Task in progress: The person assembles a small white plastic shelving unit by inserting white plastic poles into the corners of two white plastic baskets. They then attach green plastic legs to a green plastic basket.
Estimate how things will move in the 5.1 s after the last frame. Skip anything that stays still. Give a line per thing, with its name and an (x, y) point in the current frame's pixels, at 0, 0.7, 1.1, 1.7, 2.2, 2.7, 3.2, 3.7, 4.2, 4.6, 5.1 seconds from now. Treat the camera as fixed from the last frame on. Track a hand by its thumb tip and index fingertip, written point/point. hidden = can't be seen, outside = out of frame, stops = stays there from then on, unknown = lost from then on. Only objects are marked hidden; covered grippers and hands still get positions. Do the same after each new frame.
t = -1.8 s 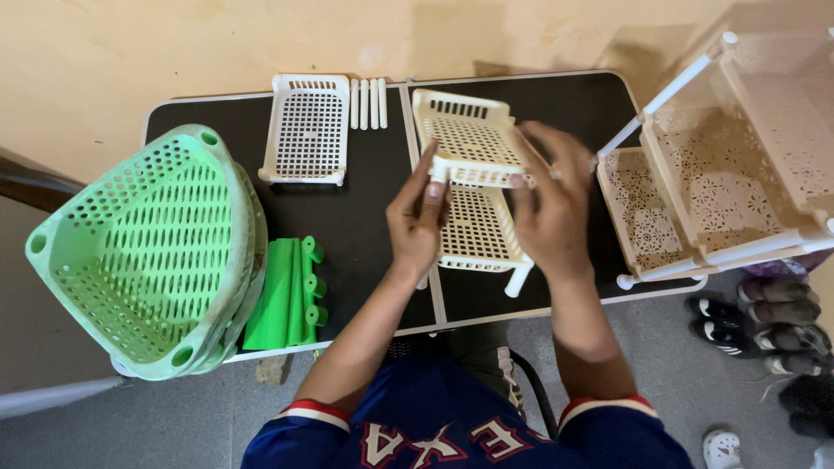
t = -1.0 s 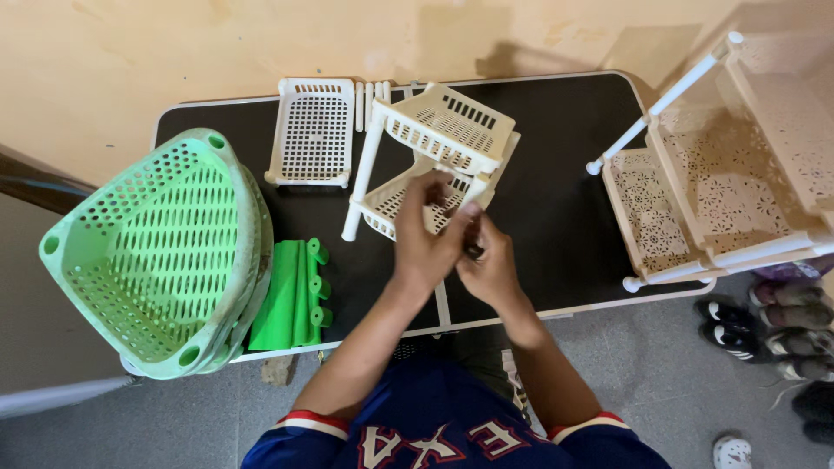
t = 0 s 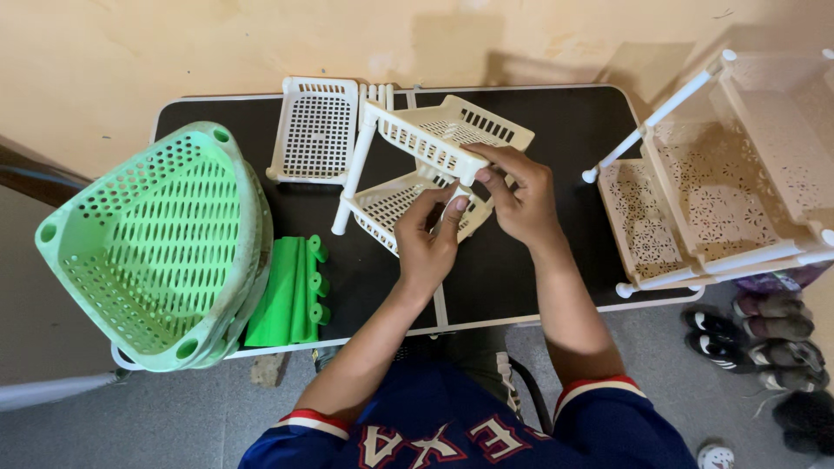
white perforated plastic basket: (453, 138) (468, 134) (464, 133) (475, 130) (480, 127) (478, 129) (480, 127) (471, 130) (465, 133) (468, 140) (493, 151)
white basket shelf with legs: (410, 211) (429, 209) (429, 209) (428, 199) (430, 196) (430, 198) (432, 199) (432, 205) (429, 207) (444, 228) (464, 239)
left hand: (463, 200)/(460, 190) (447, 199)/(446, 195) (447, 199)/(447, 187) (478, 195)/(475, 184) (471, 197)/(472, 185) (470, 202)/(472, 170) (466, 205)/(462, 170) (455, 200)/(457, 183) (460, 197)/(461, 192) (394, 157)/(363, 129) (438, 183)/(427, 156)
right hand: (477, 168)/(472, 145) (460, 179)/(456, 153) (459, 180)/(455, 155) (495, 175)/(489, 149) (488, 181)/(483, 153) (484, 180)/(479, 154) (480, 174)/(476, 151) (469, 180)/(464, 156) (470, 183)/(467, 159) (542, 189)/(530, 162) (567, 190)/(555, 164)

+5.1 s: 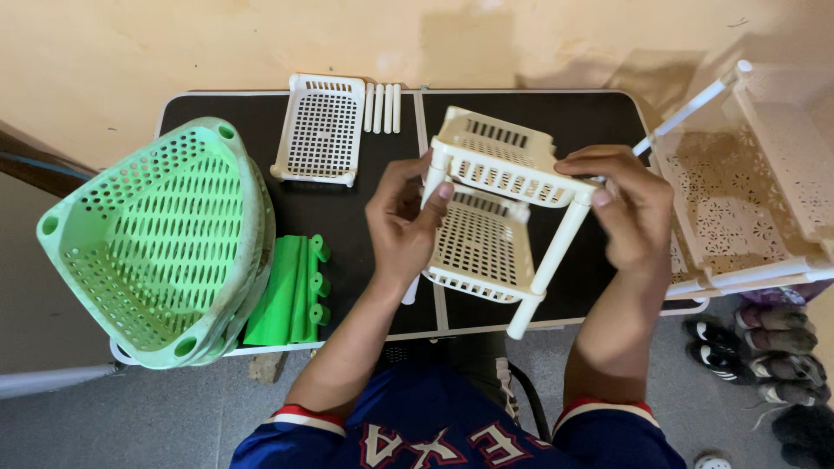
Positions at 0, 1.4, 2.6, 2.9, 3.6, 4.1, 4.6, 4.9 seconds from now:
white perforated plastic basket: (506, 156) (504, 156) (498, 127) (501, 147) (496, 157) stops
white basket shelf with legs: (474, 244) (475, 239) (460, 197) (456, 211) (448, 224) stops
left hand: (449, 187)/(439, 159) (448, 199)/(443, 173) (443, 170)/(437, 143) (449, 189)/(447, 167) (463, 213)/(455, 186) (466, 215)/(458, 185) (461, 218)/(453, 189) (460, 218)/(453, 191)
right hand: (580, 197)/(568, 171) (522, 184)/(533, 170) (523, 196)/(529, 167) (471, 188)/(475, 152) (471, 184)/(477, 159) (471, 184)/(472, 161) (464, 191)/(465, 167) (463, 192)/(465, 167)

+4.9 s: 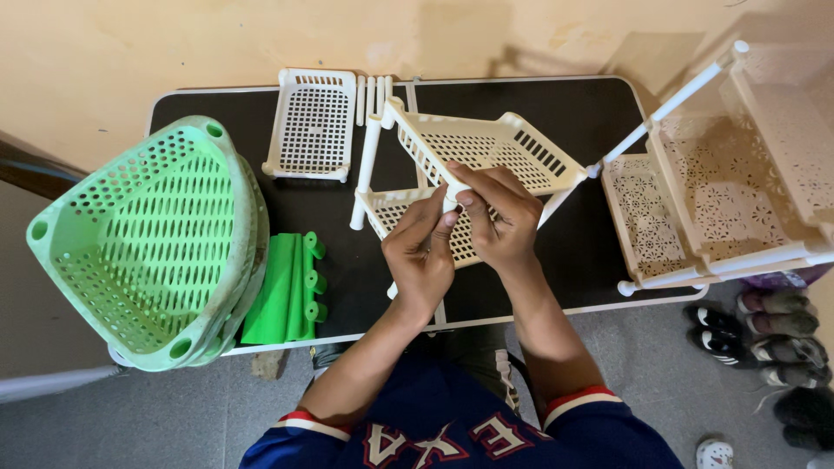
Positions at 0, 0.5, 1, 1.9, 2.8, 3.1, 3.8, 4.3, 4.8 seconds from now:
white perforated plastic basket: (486, 152) (479, 151) (486, 151) (497, 142) (487, 145) (482, 147) (485, 144) (488, 138) (470, 131)
white basket shelf with legs: (440, 221) (427, 226) (449, 231) (465, 223) (465, 225) (459, 228) (440, 208) (436, 198) (447, 198)
left hand: (454, 213)/(445, 185) (486, 224)/(476, 176) (373, 136)/(392, 133) (441, 188)/(457, 178) (445, 191)/(450, 181) (449, 196)/(451, 184) (457, 209)/(455, 196) (463, 208)/(458, 198) (416, 206)/(414, 197)
right hand: (455, 186)/(457, 161) (488, 173)/(490, 152) (509, 196)/(509, 172) (475, 169)/(482, 156) (457, 180)/(451, 149) (458, 175)/(448, 151) (467, 197)/(464, 174) (475, 204)/(473, 175) (551, 165)/(523, 178)

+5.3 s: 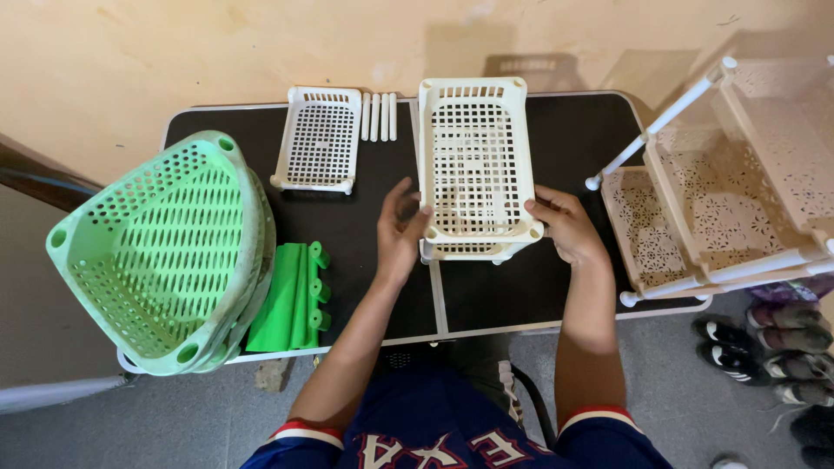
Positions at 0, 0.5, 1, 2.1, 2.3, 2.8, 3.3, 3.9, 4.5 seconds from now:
white perforated plastic basket: (476, 163) (510, 172) (530, 177) (522, 184) stops
white basket shelf with legs: (467, 206) (497, 210) (513, 214) (504, 211) stops
white plastic pole: (394, 116) (394, 116) (394, 116) (394, 116) (394, 116) (394, 116) (394, 141) (386, 154) (384, 171)
left hand: (424, 204)/(411, 181) (474, 213)/(459, 186) (478, 208)/(470, 189) (379, 160)/(369, 149) (376, 151)/(368, 144) (370, 150)/(368, 146) (374, 154)/(372, 147) (387, 172)/(386, 162) (392, 178)/(385, 164)
right hand: (528, 203)/(520, 188) (563, 207)/(555, 196) (581, 200)/(593, 177) (379, 163)/(382, 157) (374, 158)/(378, 150) (379, 150)/(385, 132) (393, 147)/(404, 129) (383, 135)/(390, 123) (384, 207)/(385, 198)

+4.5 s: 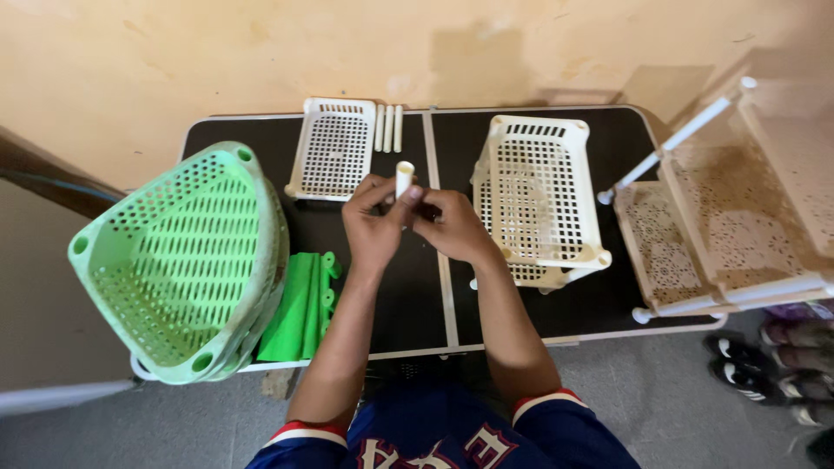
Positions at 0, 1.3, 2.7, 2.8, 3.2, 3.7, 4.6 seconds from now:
white perforated plastic basket: (545, 193) (520, 175) (520, 209) (524, 206) (527, 203) (553, 169) (568, 177)
white basket shelf with legs: (524, 221) (473, 214) (438, 203) (441, 201) (447, 198) (516, 212) (541, 217)
white plastic pole: (404, 184) (523, 190) (555, 253) (556, 256) (559, 257) (531, 183) (522, 195)
left hand: (416, 192)/(408, 178) (502, 218)/(486, 178) (509, 259)/(522, 227) (515, 263)/(526, 229) (516, 264)/(529, 231) (511, 225)/(505, 193) (516, 228)/(513, 198)
right hand: (405, 219)/(406, 211) (541, 205)/(539, 184) (566, 261)/(583, 252) (565, 264)/(582, 256) (561, 260)/(580, 263) (653, 193)/(716, 149) (600, 232)/(605, 222)

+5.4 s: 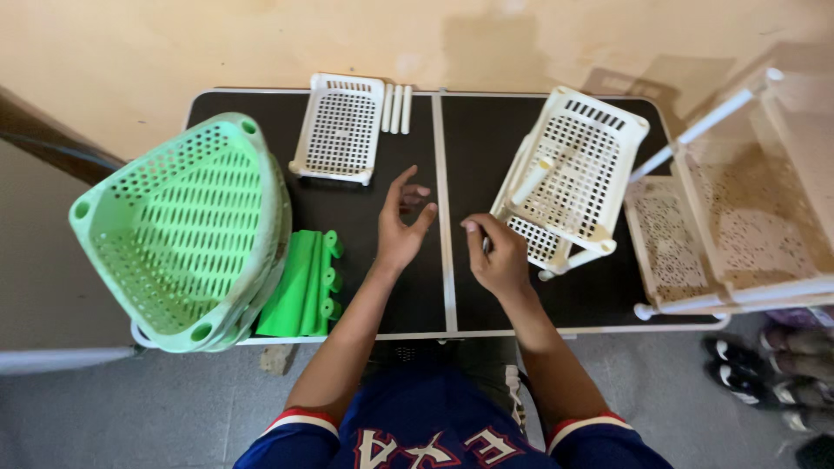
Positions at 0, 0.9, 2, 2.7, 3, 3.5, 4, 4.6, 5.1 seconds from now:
white perforated plastic basket: (577, 169) (577, 169) (577, 169) (577, 169) (577, 169) (575, 174) (554, 161) (550, 163) (570, 199)
white basket shelf with legs: (547, 208) (547, 208) (547, 208) (547, 208) (547, 208) (537, 218) (507, 210) (477, 195) (471, 184)
white plastic pole: (532, 181) (532, 181) (532, 181) (532, 181) (532, 181) (518, 191) (489, 130) (584, 59) (654, 108)
white plastic pole: (407, 109) (407, 109) (387, 186) (414, 211) (474, 228) (645, 235) (583, 213) (575, 191) (598, 210)
left hand: (434, 206)/(413, 168) (393, 178)/(379, 159) (386, 196)/(384, 169) (410, 186)/(401, 169) (481, 208)/(475, 190) (563, 270)/(555, 274) (554, 246)/(527, 207) (540, 201)/(521, 188) (563, 240)/(560, 192)
right hand: (470, 223)/(465, 223) (393, 158)/(395, 134) (397, 180)/(384, 174) (412, 222)/(412, 217) (471, 239)/(467, 222) (622, 242)/(631, 256) (570, 228)/(563, 221) (601, 206)/(602, 185) (640, 212)/(625, 197)

